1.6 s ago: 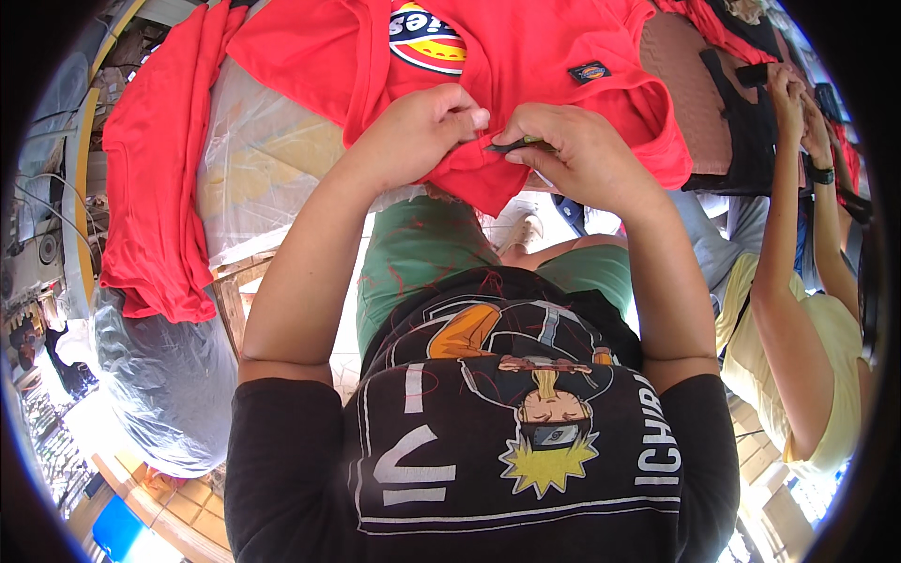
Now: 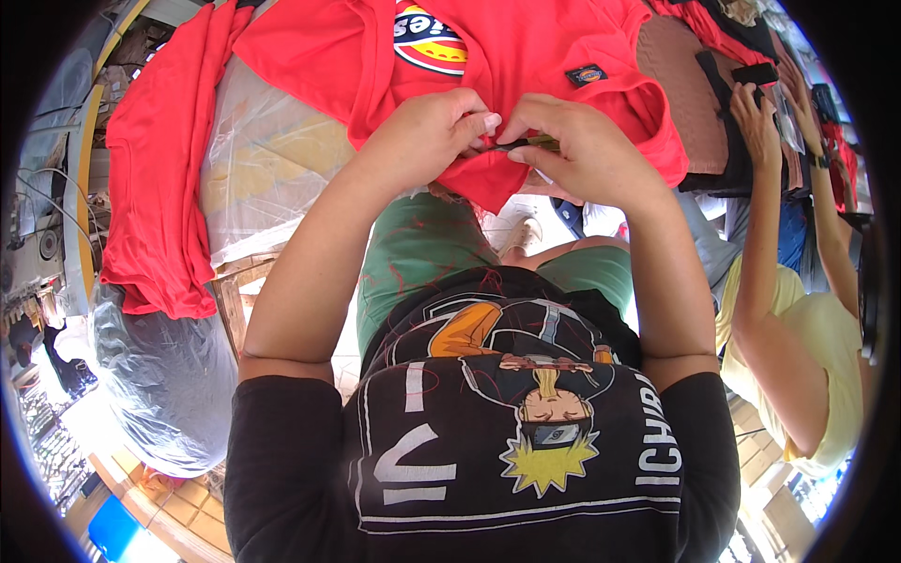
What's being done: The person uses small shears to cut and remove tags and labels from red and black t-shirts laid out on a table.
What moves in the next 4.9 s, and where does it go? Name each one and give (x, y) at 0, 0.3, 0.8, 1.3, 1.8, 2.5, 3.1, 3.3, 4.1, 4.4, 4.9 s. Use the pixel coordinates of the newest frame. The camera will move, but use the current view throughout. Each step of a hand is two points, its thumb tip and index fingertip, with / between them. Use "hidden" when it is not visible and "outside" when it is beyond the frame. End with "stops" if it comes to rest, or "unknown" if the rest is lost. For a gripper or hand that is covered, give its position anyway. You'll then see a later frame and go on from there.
red sleeveless shirt with Dickies logo: (472, 73) (480, 79) (481, 79) (482, 78) (481, 78) (478, 74) (481, 77) (481, 79) (484, 80) (487, 84) (499, 56)
small thread snips: (528, 144) (583, 128) (545, 149) (543, 157) (529, 165) (533, 165) (537, 165) (540, 163) (543, 172) (520, 178) (525, 174)
left hand: (494, 121)/(486, 133) (434, 189)/(441, 192) (486, 180)/(492, 153) (488, 157)/(482, 151) (487, 157)/(482, 152) (475, 183)/(475, 163) (484, 187)/(486, 156) (483, 181)/(486, 164) (471, 176)/(477, 166) (483, 199)/(485, 197) (484, 173)/(491, 145)
right hand: (522, 157)/(513, 135) (565, 143)/(552, 114) (535, 158)/(527, 137) (531, 166)/(522, 149) (517, 177)/(511, 157) (817, 159)/(809, 120) (522, 178)/(518, 152) (522, 173)/(520, 152) (540, 185)/(534, 164) (530, 187)/(522, 166) (516, 184)/(518, 149)

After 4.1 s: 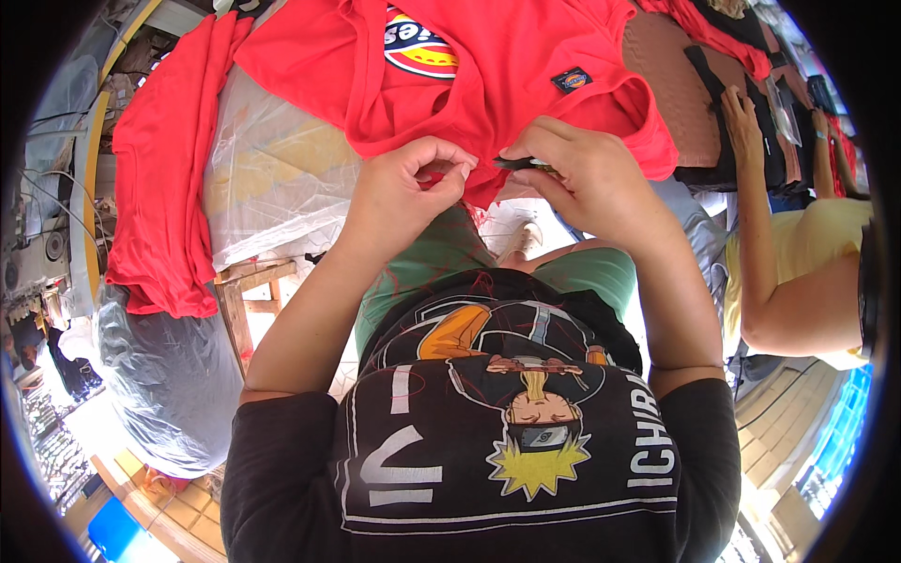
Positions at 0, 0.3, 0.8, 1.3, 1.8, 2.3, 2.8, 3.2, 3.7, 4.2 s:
red sleeveless shirt with Dickies logo: (465, 77) (464, 79) (473, 58) (453, 47) (448, 49) (449, 43) (451, 38) (461, 40) (460, 47) outside
small thread snips: (528, 165) (506, 171) (513, 169) (558, 148) (560, 142) (561, 130) (585, 78) (591, 82) (657, 110) hidden
left hand: (459, 173)/(465, 163) (468, 192)/(471, 191) (472, 170)/(477, 142) (483, 152)/(486, 129) (481, 151)/(488, 129) (474, 128)/(483, 102) (473, 108)/(475, 79) (487, 126)/(507, 88) (442, 50)/(473, 21) unknown
right hand: (526, 178)/(518, 156) (516, 181)/(507, 160) (505, 180)/(505, 145) (513, 148)/(513, 135) (542, 163)/(536, 122) (518, 120)/(521, 89) (535, 75)/(542, 91) (538, 84)/(549, 97) (625, 116)/(608, 96) unknown

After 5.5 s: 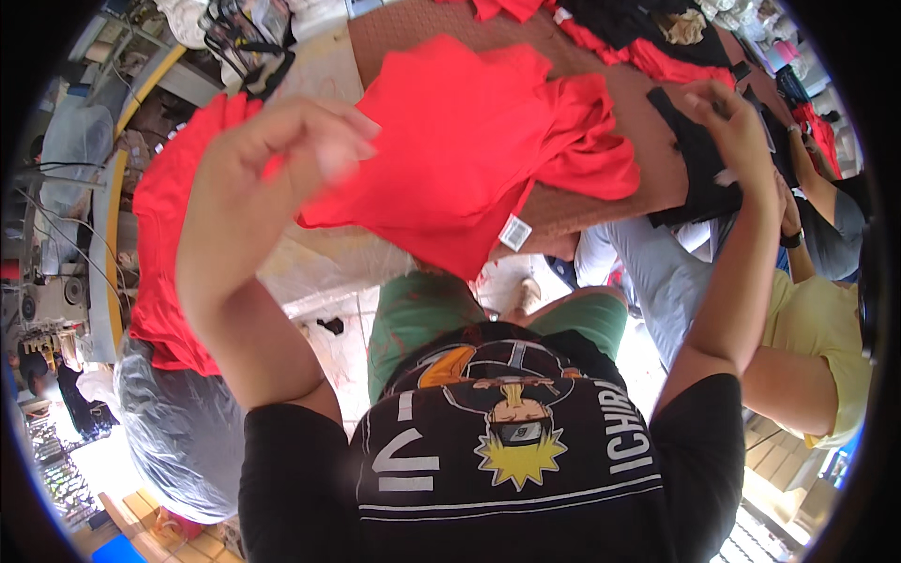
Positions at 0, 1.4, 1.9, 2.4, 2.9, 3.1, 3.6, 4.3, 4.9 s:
red sleeveless shirt with Dickies logo: (465, 148) (458, 151) (454, 148) (459, 147) (444, 160) stops
small thread snips: (721, 107) (542, 231) (525, 217) (517, 220) (527, 184) (496, 192) (503, 193) (510, 218) (506, 237)
left hand: (373, 178)/(370, 145) (485, 195)/(479, 193) (481, 199)/(478, 197) (487, 204)/(481, 200) (383, 243)/(387, 227) (406, 181)/(398, 161) (393, 172)/(391, 170) (409, 160)/(399, 155) (440, 218)/(448, 205)
right hand: (694, 100)/(687, 84) (527, 239)/(526, 215) (513, 225)/(528, 223) (508, 228)/(521, 224) (515, 198)/(525, 180) (487, 204)/(494, 182) (495, 204)/(500, 182) (495, 229)/(494, 206) (507, 240)/(494, 222)

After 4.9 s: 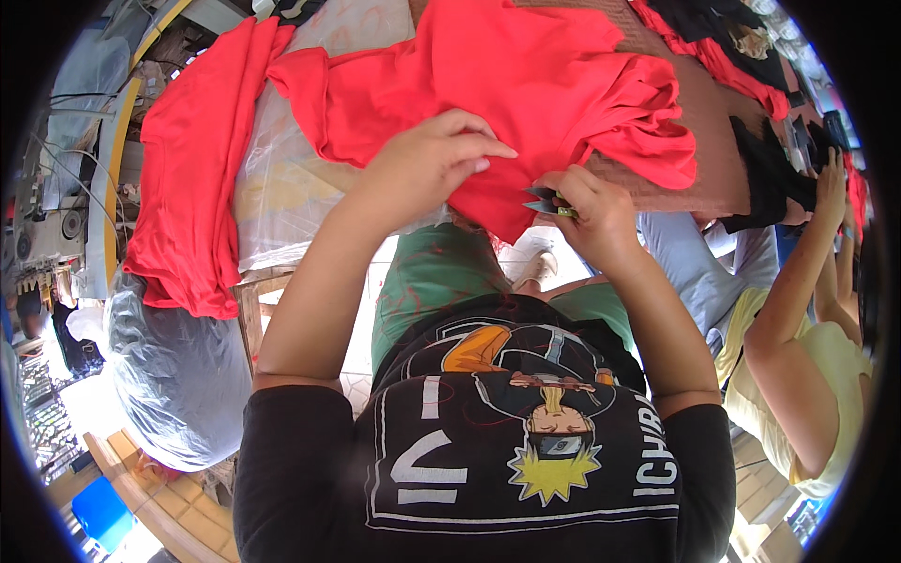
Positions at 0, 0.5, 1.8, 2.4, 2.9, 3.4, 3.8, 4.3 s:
small thread snips: (553, 204) (560, 194) (527, 195) (601, 159) (585, 184) (594, 185) (590, 192) (588, 195)
left hand: (487, 170)/(498, 158) (464, 179)/(462, 172) (477, 258)/(482, 251) (432, 271)/(430, 251) (515, 190)/(512, 178) (514, 183)/(525, 164) (518, 183)/(517, 170) (521, 186)/(530, 169)
right hand: (552, 207)/(544, 185) (557, 201)/(546, 174) (534, 211)/(529, 188) (589, 170)/(594, 141) (546, 195)/(557, 182) (548, 191)/(546, 177) (546, 199)/(545, 185) (546, 198)/(547, 185)

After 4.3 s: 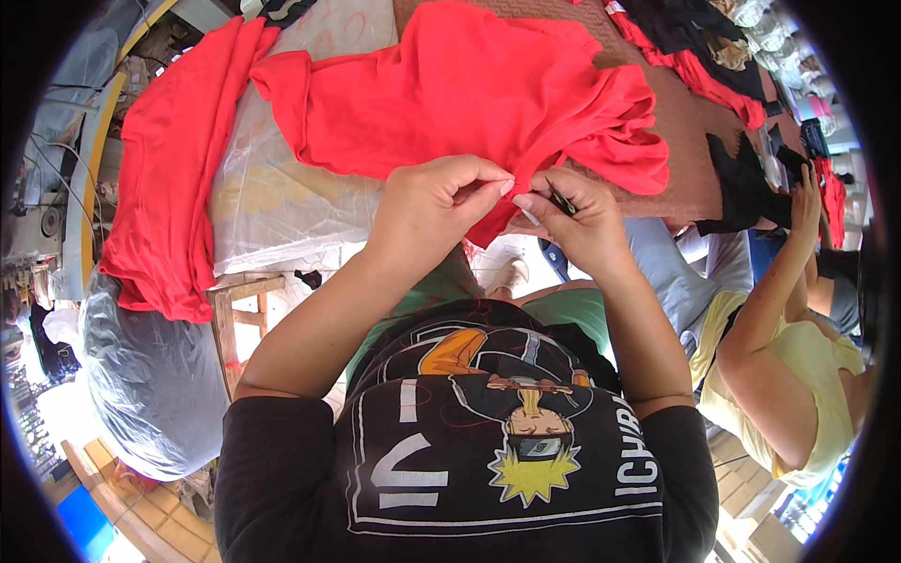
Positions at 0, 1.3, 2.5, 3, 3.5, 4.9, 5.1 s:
small thread snips: (560, 200) (600, 178) (610, 121) (557, 190) (587, 173) (561, 182) (585, 174)
left hand: (494, 191)/(503, 174) (485, 251)/(465, 265) (494, 166)/(507, 119) (509, 194)/(513, 121) (523, 195)/(528, 158) (515, 180)/(511, 170) (505, 160)/(508, 161)
right hand: (519, 203)/(520, 191) (582, 193)/(571, 163) (560, 110)/(564, 95) (532, 178)/(519, 149) (537, 162)/(546, 146) (535, 188)/(546, 156) (568, 185)/(577, 157)

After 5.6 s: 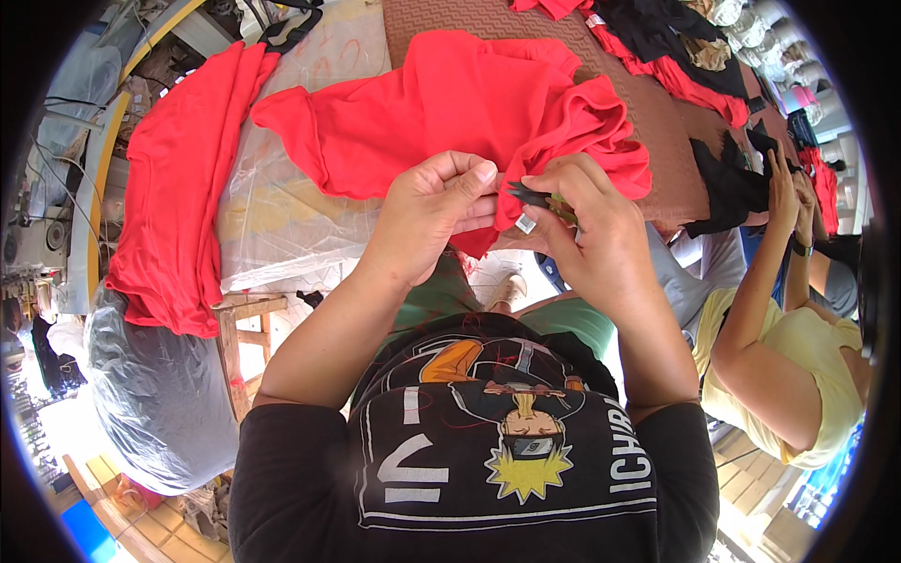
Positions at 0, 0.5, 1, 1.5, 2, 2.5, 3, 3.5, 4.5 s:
red sleeveless shirt with Dickies logo: (458, 118) (457, 121) (484, 139) (487, 130) (480, 124) (479, 124) (479, 124) (503, 130) (487, 134)
small thread snips: (545, 201) (533, 200) (658, 179) (577, 218) (560, 201) (571, 187) (567, 202) (662, 169) (598, 207)
left hand: (481, 162)/(491, 170) (481, 166)/(491, 177) (439, 241)/(429, 218) (513, 232)/(506, 203) (506, 217)/(515, 176) (511, 207)/(510, 172) (501, 195)/(498, 157) (522, 113)/(527, 90) (536, 192)/(533, 192)
right hand: (535, 212)/(539, 191) (530, 210)/(533, 192) (662, 183)/(663, 151) (545, 230)/(556, 214) (522, 207)/(521, 203) (543, 193)/(551, 171) (557, 208)/(564, 179) (642, 153)/(645, 144) (564, 201)/(568, 187)

